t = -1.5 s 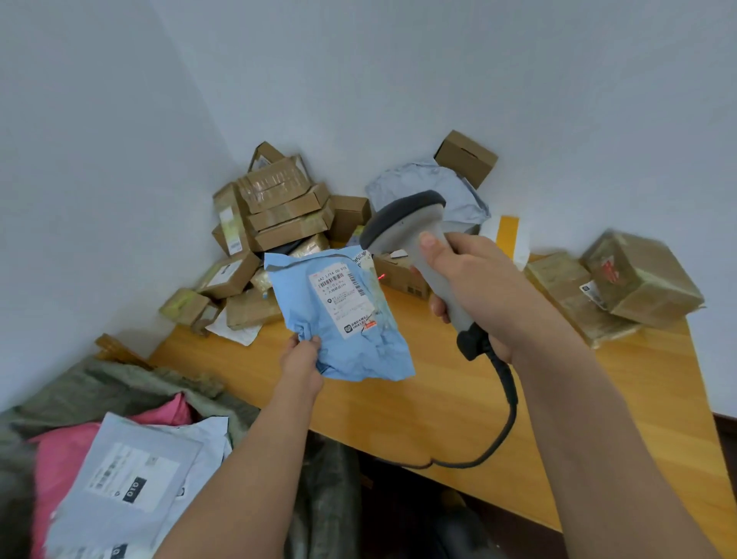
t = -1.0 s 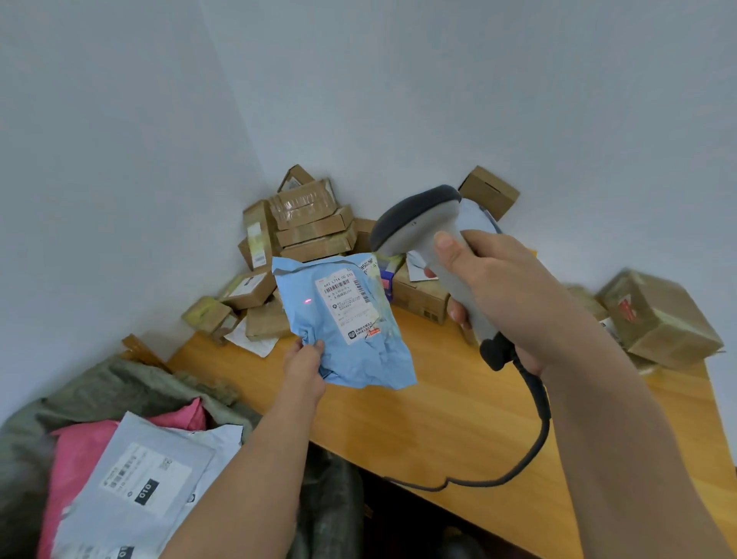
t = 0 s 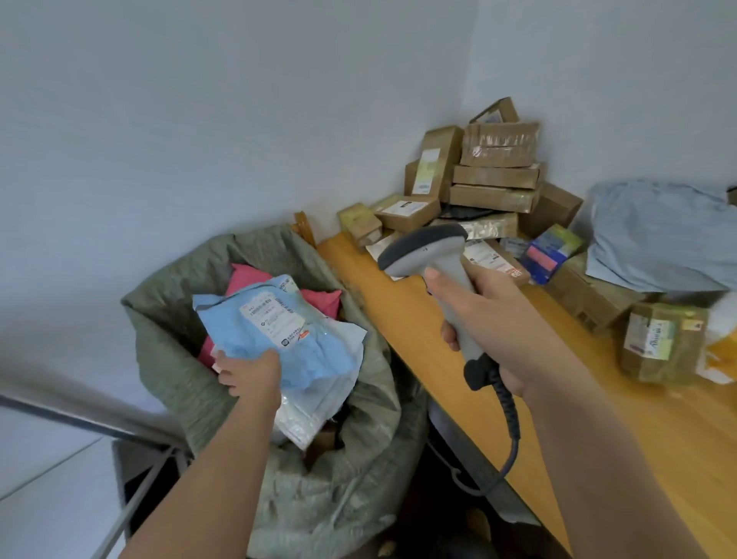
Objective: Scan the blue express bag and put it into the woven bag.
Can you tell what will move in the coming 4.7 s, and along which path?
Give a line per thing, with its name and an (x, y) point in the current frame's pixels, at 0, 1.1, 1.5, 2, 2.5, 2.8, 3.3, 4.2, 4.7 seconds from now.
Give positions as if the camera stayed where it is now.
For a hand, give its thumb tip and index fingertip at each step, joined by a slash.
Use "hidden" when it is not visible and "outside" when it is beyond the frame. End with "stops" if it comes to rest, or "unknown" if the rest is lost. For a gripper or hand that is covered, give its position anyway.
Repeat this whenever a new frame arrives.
gray handheld barcode scanner: (446, 282) outside outside outside outside outside outside outside outside
blue express bag: (274, 332) (254, 352) stops
small taped box with yellow-green label: (662, 343) (662, 343) (683, 342) (698, 355) (709, 411) (710, 420) (680, 387) (720, 323) outside
left hand: (271, 353)/(228, 356) (640, 354)/(603, 336) (676, 361)/(631, 334) (639, 374)/(640, 332) (645, 438)/(656, 373) (621, 429)/(647, 376) (614, 420)/(582, 354) (602, 350)/(577, 284) (608, 354)/(585, 286)
right hand: (425, 265)/(423, 286) outside outside outside outside outside outside outside outside

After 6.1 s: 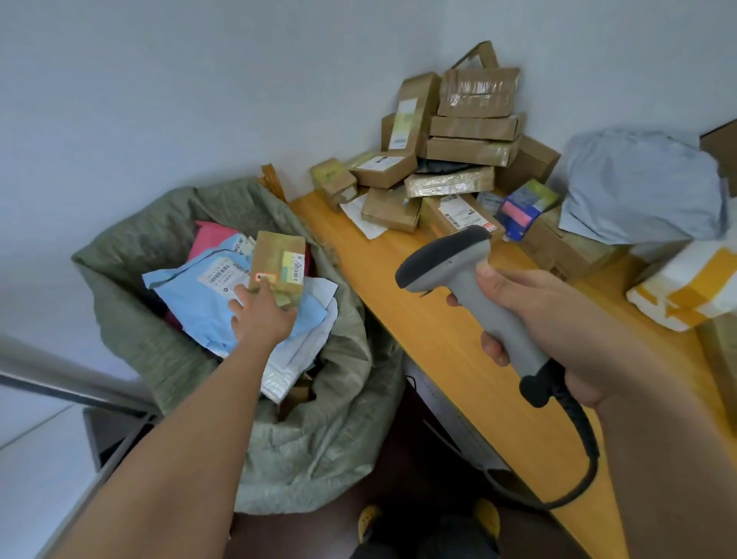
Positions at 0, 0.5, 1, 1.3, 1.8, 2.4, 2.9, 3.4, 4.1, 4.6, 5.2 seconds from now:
gray handheld barcode scanner: (478, 297) (604, 313) outside outside outside outside outside outside outside outside (631, 328)
large brown box with white label and torn patch: outside outside outside outside outside outside outside (651, 366) (645, 368) (652, 365) (563, 303)
left hand: (295, 305)/(258, 278) (347, 297)/(309, 269) (653, 326)/(638, 290) outside outside outside outside/(686, 374) (647, 373)/(581, 376) (629, 377)/(562, 373) (632, 371)/(571, 370) (545, 333)/(513, 333)
right hand: (471, 257)/(447, 299) (602, 273)/(559, 308) outside outside outside outside outside outside outside outside (604, 303)/(601, 312)

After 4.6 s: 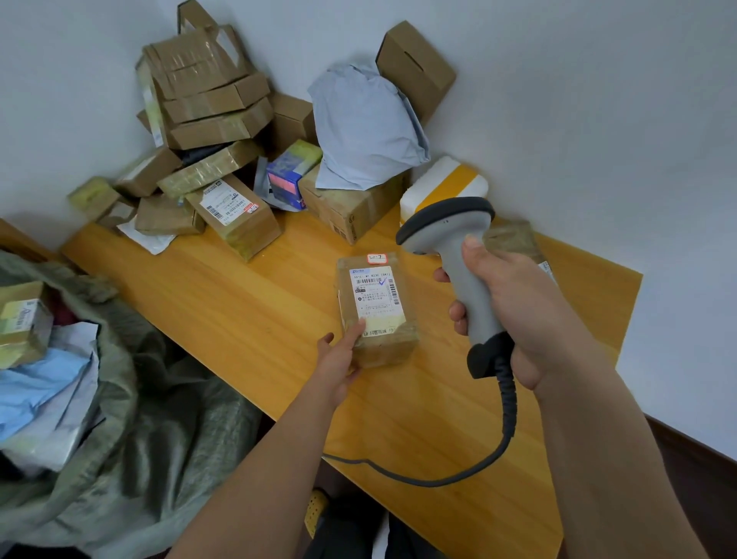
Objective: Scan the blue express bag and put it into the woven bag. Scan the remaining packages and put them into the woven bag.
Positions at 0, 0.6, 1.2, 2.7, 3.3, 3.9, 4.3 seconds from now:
gray handheld barcode scanner: (463, 267) (285, 296) outside outside outside outside (77, 294)
large brown box with white label and torn patch: (375, 309) (172, 304) outside outside hidden hidden hidden
green woven bag: (104, 403) (104, 403) outside outside outside outside outside
left hand: (364, 319)/(339, 331) (194, 334)/(220, 329) outside outside outside outside outside
right hand: (461, 238)/(440, 257) (218, 288)/(284, 282) outside outside outside outside (49, 314)/(70, 305)

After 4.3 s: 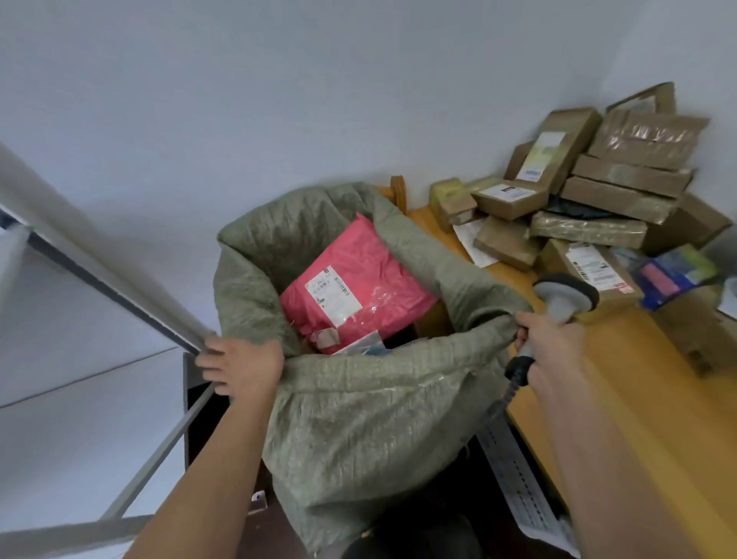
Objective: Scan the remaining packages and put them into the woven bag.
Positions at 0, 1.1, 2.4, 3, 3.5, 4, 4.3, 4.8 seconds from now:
gray handheld barcode scanner: (555, 316) outside (734, 328) outside outside (732, 419) outside outside
green woven bag: (363, 357) (335, 344) (344, 324) stops
brown box with white label and red sticker: (593, 273) (593, 273) (629, 316) (637, 330) (673, 363) (695, 398) (730, 381) outside
left hand: (267, 349)/(220, 345) (543, 385)/(523, 352) (624, 346)/(607, 334) (588, 364)/(642, 326) (646, 380)/(610, 327) (642, 392)/(611, 419) (670, 397)/(631, 385) (706, 359)/(646, 333)
right hand: (514, 315)/(528, 315) outside (706, 317)/(714, 317) (736, 339)/outside outside (710, 407)/(716, 404) outside outside

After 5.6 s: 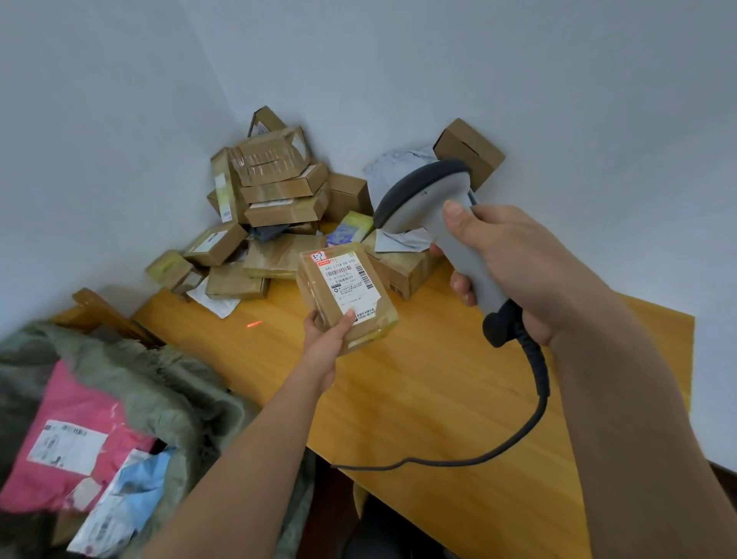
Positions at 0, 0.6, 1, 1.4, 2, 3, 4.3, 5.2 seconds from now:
gray handheld barcode scanner: (453, 234) (400, 247) (228, 282) (122, 295) (36, 396) (639, 318) (587, 360) (445, 353)
brown box with white label and red sticker: (347, 295) (329, 293) (257, 304) (216, 309) (46, 507) (43, 512) stops
flat taped brown package with small label: (576, 325) (576, 325) (576, 325) (576, 325) (576, 325) (576, 325) (468, 383) (380, 400)
left hand: (355, 312)/(321, 308) (329, 317)/(296, 311) (245, 335)/(221, 331) (176, 333)/(174, 343) (88, 505)/(79, 508) (478, 373)/(469, 335) (477, 431)/(447, 417) (341, 425)/(334, 431)
right hand: (441, 194)/(432, 229) (380, 194)/(378, 236) (193, 232)/(213, 276) (62, 245)/(107, 286) outside/(19, 386) (639, 285)/(619, 298) (568, 338)/(564, 342) (438, 330)/(433, 360)

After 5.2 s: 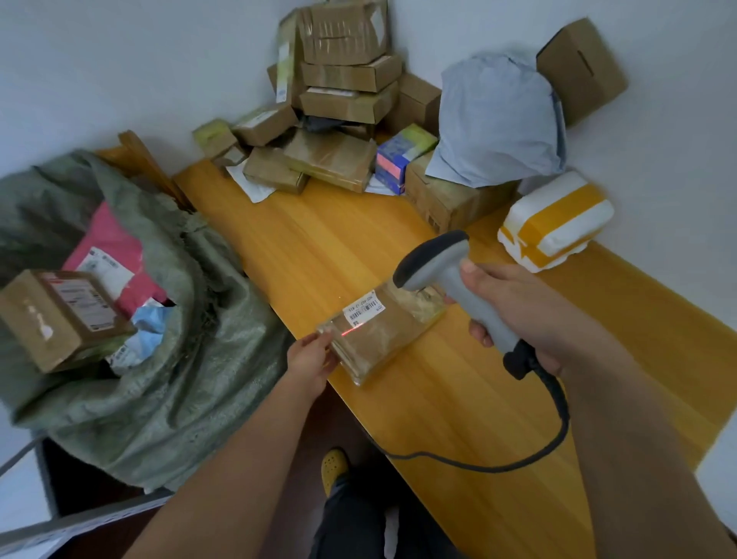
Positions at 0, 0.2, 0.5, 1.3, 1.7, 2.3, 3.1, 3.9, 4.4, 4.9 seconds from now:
gray handheld barcode scanner: (458, 286) (460, 269) (479, 263) (485, 265) (439, 250) (158, 197) (229, 64) (322, 93) (300, 110) (287, 72)
flat taped brown package with small label: (380, 326) (379, 322) (380, 321) (374, 316) (313, 286) (96, 261) (128, 252) stops
shallow brown box with black-and-white label and yellow tape: (264, 123) (264, 123) (264, 123) (264, 123) (264, 123) (264, 123) (264, 123) (261, 127) (242, 107) (254, 122)
left hand: (333, 333)/(326, 337) (329, 329)/(325, 333) (327, 328)/(325, 331) (326, 328)/(317, 327) (267, 318)/(262, 320) (81, 283)/(75, 300) (199, 172)/(200, 170) (259, 134)/(265, 146) (260, 128)/(264, 133) (218, 137)/(185, 111)
right hand: (459, 257)/(442, 290) (460, 238)/(444, 280) (477, 226)/(454, 271) (486, 226)/(457, 273) (433, 200)/(405, 253) (128, 145)/(137, 185) (220, 26)/(216, 57) (320, 72)/(314, 86) (256, 89)/(322, 106) (251, 90)/(298, 61)

